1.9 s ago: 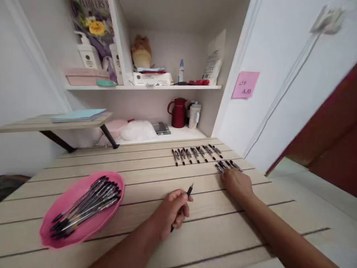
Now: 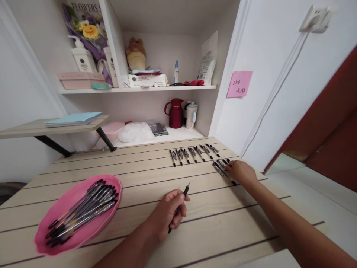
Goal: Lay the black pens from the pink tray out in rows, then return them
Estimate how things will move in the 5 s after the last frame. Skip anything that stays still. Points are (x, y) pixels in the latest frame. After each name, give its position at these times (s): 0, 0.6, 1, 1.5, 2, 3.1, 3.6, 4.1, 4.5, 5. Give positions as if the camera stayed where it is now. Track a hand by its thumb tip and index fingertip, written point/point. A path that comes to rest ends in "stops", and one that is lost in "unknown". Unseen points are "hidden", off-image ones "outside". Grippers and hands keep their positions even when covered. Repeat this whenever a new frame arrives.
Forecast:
black pen: (180, 207) (180, 207) (178, 206) (178, 193) (216, 176) (217, 176) (215, 176) (217, 174) (218, 175) (218, 177)
left hand: (184, 195)/(188, 201) (185, 195)/(187, 201) (182, 192)/(186, 197) (174, 187)/(175, 183) (175, 188)/(181, 186) (180, 192)/(185, 191) (189, 204)/(193, 202) (190, 203)/(193, 201) (190, 203)/(193, 202) (186, 202)/(188, 197)
right hand: (226, 166)/(230, 171) (225, 168)/(229, 172) (222, 167)/(226, 176) (186, 207)/(187, 217) (224, 182)/(226, 189) (225, 194)/(228, 197) (222, 187)/(227, 188) (224, 185)/(226, 187) (223, 184)/(228, 187) (213, 203)/(216, 209)

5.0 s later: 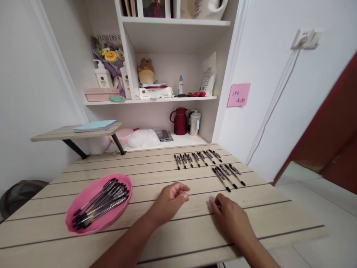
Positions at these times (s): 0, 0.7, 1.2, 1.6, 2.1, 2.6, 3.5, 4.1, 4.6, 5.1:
black pen: hidden hidden (118, 185) (182, 193) (185, 196) (179, 200) stops
clear and black pen cap: hidden hidden (129, 173) (186, 176) (190, 178) (193, 172) (208, 171) stops
left hand: (188, 196)/(191, 193) (115, 200)/(113, 204) (125, 185)/(125, 185) (188, 186)/(190, 188) (189, 191)/(190, 193) (182, 187)/(184, 186) (183, 187)/(185, 186) (186, 188)/(186, 188) (184, 185)/(187, 190) (184, 185)/(187, 191)
right hand: (214, 203)/(218, 209) (210, 211)/(217, 219) (206, 208)/(212, 217) (180, 176)/(178, 184) (191, 170)/(188, 175) (188, 174)/(187, 176) (211, 175)/(210, 175) (192, 173)/(190, 181) (186, 176)/(182, 182) (186, 176)/(181, 180)

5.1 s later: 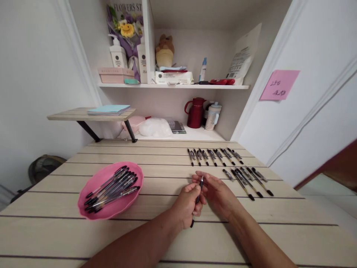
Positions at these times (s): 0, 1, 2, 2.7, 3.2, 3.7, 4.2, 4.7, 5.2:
right hand: (206, 176)/(198, 178) (225, 169)/(224, 167) (234, 176)/(235, 176) (239, 187)/(242, 190) (240, 183)/(243, 189) (240, 185)/(243, 190) (238, 184)/(241, 189) (235, 181)/(239, 186) (236, 182)/(241, 186)

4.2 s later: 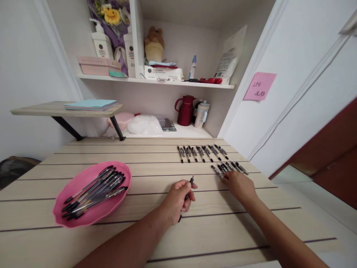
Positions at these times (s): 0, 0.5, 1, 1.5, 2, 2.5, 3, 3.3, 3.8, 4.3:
black pen: (186, 199) (186, 198) (186, 198) (186, 188) (219, 176) (220, 179) stops
black pen: hidden hidden hidden hidden hidden hidden hidden hidden (119, 173) (188, 200)
clear and black pen cap: hidden hidden hidden hidden hidden hidden hidden hidden (131, 161) (197, 181)
left hand: (192, 184)/(195, 188) (192, 184)/(194, 188) (191, 184)/(195, 188) (184, 177)/(184, 175) (188, 179)/(191, 177) (193, 180)/(193, 177) unknown
right hand: (223, 178)/(226, 183) (220, 176)/(224, 180) (222, 177)/(226, 180) (191, 201)/(191, 210) (222, 185)/(224, 189) (224, 195)/(223, 201) (210, 206)/(209, 214) (210, 207)/(209, 215) (210, 206)/(209, 214) (193, 176)/(188, 182)

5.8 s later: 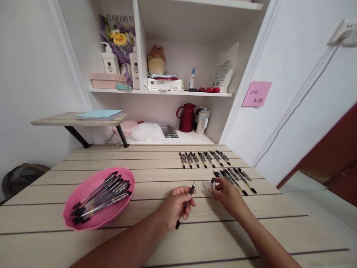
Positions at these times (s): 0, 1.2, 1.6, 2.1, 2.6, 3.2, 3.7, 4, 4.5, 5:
clear and black pen cap: (213, 184) (210, 177) stops
left hand: (192, 198)/(195, 193) (196, 197)/(195, 199) (196, 198)/(194, 200) (195, 195)/(198, 201) stops
right hand: (211, 189)/(212, 183) (194, 185)/(198, 193) (195, 184)/(198, 194) (199, 184)/(195, 188) (199, 185)/(194, 188) (213, 173)/(211, 171) (212, 178)/(214, 179) (213, 177)/(216, 179) (223, 200)/(217, 201) (217, 196)/(216, 202)

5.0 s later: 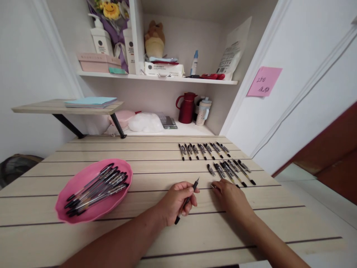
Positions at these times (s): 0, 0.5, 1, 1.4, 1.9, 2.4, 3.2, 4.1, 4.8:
black pen: (187, 201) (186, 201) (187, 201) (187, 202) (186, 201) (186, 189) (215, 179) stops
left hand: (194, 188)/(197, 192) (195, 189)/(197, 193) (195, 189)/(197, 192) (194, 189)/(197, 192) (193, 188)/(196, 190) (185, 178)/(185, 177) (187, 180)/(189, 177) (188, 181)/(190, 178) (195, 188)/(197, 188)
right hand: (216, 188)/(214, 193) (219, 189)/(215, 190) (219, 183)/(220, 187) (218, 179)/(219, 182) (219, 179)/(221, 182) (190, 205)/(189, 208) (220, 187)/(219, 190) (222, 193)/(223, 196) (220, 205)/(222, 215)

